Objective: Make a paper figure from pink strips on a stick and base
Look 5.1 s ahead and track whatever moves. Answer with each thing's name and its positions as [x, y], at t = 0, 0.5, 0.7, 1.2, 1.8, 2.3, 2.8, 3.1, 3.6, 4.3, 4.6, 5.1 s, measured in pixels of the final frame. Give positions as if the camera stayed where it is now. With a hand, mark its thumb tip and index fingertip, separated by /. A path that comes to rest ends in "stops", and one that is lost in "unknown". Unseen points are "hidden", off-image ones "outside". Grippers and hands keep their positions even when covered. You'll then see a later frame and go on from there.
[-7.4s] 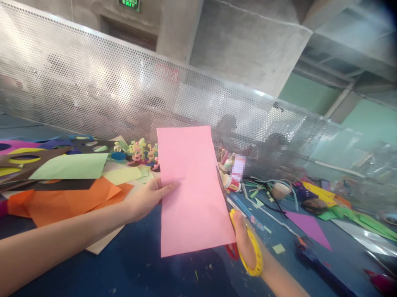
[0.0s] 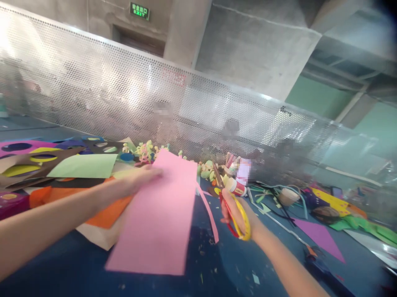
large pink paper sheet: [159, 214] [89, 205] [85, 205] stops
scissors with red and yellow handles: [230, 206] [251, 218] [258, 222] [264, 228] stops
narrow pink paper strip: [209, 210] [209, 210] [209, 210] [211, 210] [206, 218] [206, 224] [205, 223] [200, 214] [201, 190] [188, 190] [186, 197] [186, 208]
left hand: [165, 175]/[166, 177] [126, 176]/[136, 168] unknown

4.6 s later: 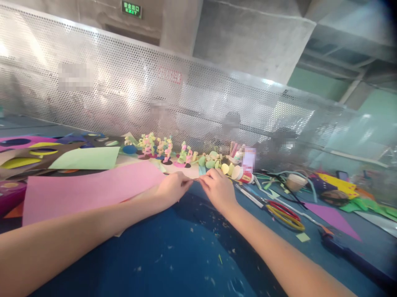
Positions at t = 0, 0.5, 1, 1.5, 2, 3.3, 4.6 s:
narrow pink paper strip: [195, 180] [195, 191] [199, 190] [203, 192] [196, 191] [186, 192] [184, 194]
left hand: [192, 181]/[192, 186] [192, 177]/[193, 178] [192, 175]/[188, 172] [188, 171]/[188, 168] [193, 171]/[189, 170] [196, 173]/[195, 169] [193, 179]/[196, 180]
right hand: [200, 180]/[199, 183] [194, 181]/[196, 182] [196, 178]/[198, 179] [196, 179]/[198, 180] [195, 176]/[194, 180] [200, 174]/[198, 174] [198, 176]/[196, 178]

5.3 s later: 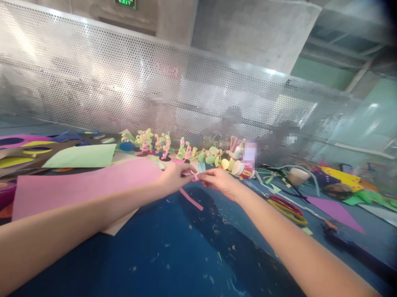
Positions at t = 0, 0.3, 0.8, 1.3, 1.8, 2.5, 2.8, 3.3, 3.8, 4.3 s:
left hand: [196, 177]/[196, 175] [197, 176]/[198, 176] [194, 179]/[195, 179] [195, 172]/[193, 178] [200, 178]/[194, 183] [198, 177]/[197, 180] [197, 179]/[196, 176] [197, 180]/[195, 181] [197, 175]/[194, 175] [197, 176]/[194, 177]

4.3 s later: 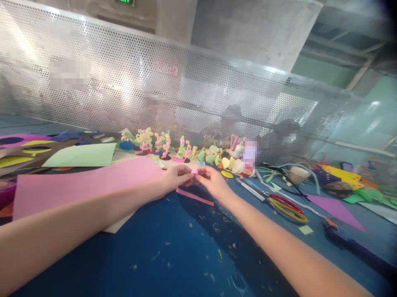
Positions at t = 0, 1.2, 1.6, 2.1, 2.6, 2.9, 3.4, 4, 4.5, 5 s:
narrow pink paper strip: [182, 191] [186, 183] [188, 184] [185, 184] [195, 173] [209, 160] [222, 162] [229, 211] [211, 208] [194, 195]
left hand: [197, 175]/[195, 176] [192, 174]/[192, 175] [192, 176]/[192, 176] [191, 173]/[192, 175] [190, 169]/[192, 171] [190, 170]/[192, 173] [187, 165]/[184, 158] [194, 179]/[197, 179] [192, 179]/[195, 178] [194, 172]/[191, 167]
right hand: [194, 175]/[197, 173] [195, 177]/[196, 167] [194, 178]/[195, 169] [194, 178]/[192, 177] [200, 169]/[200, 169] [218, 153]/[213, 154] [219, 161]/[222, 168] [206, 184]/[207, 184] [200, 180]/[201, 182] [194, 174]/[196, 175]

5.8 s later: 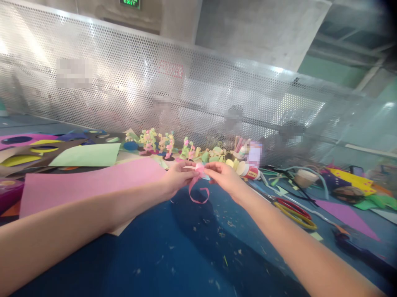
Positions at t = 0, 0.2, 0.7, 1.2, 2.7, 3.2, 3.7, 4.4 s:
narrow pink paper strip: [192, 185] [190, 182] [191, 177] [191, 179] [195, 186] [193, 187] [195, 187] [196, 185]
left hand: [200, 173]/[197, 166] [199, 171]/[195, 166] [198, 170]/[198, 166] [197, 173]/[198, 171] [205, 183]/[203, 184] [201, 183]/[201, 183] [202, 185]/[201, 188] [199, 184]/[199, 188]
right hand: [203, 171]/[203, 169] [203, 175]/[202, 170] [204, 171]/[201, 171] [201, 176]/[196, 175] [203, 183]/[202, 181] [203, 184]/[204, 182] [201, 189]/[200, 188] [207, 189]/[202, 190]

